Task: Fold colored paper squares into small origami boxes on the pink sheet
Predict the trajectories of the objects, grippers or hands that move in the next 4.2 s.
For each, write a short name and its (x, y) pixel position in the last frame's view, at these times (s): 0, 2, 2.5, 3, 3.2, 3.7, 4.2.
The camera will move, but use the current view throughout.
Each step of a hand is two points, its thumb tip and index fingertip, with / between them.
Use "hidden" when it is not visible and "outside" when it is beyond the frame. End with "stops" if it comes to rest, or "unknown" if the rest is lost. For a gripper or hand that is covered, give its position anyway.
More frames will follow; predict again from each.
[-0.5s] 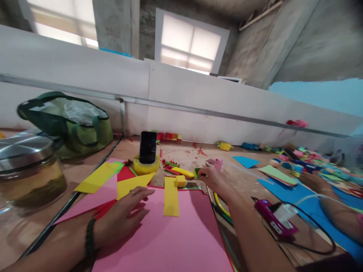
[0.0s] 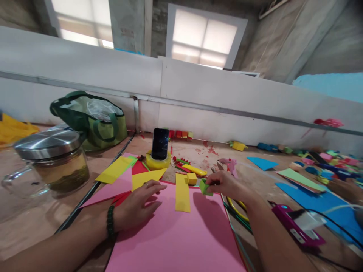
green origami box: (205, 187) (201, 196) stops
left hand: (158, 200)/(168, 189) (122, 187)/(124, 178) (154, 204)/(158, 192) (188, 175)/(182, 183) (188, 177)/(184, 186) (189, 181)/(181, 191) (189, 172)/(183, 158)

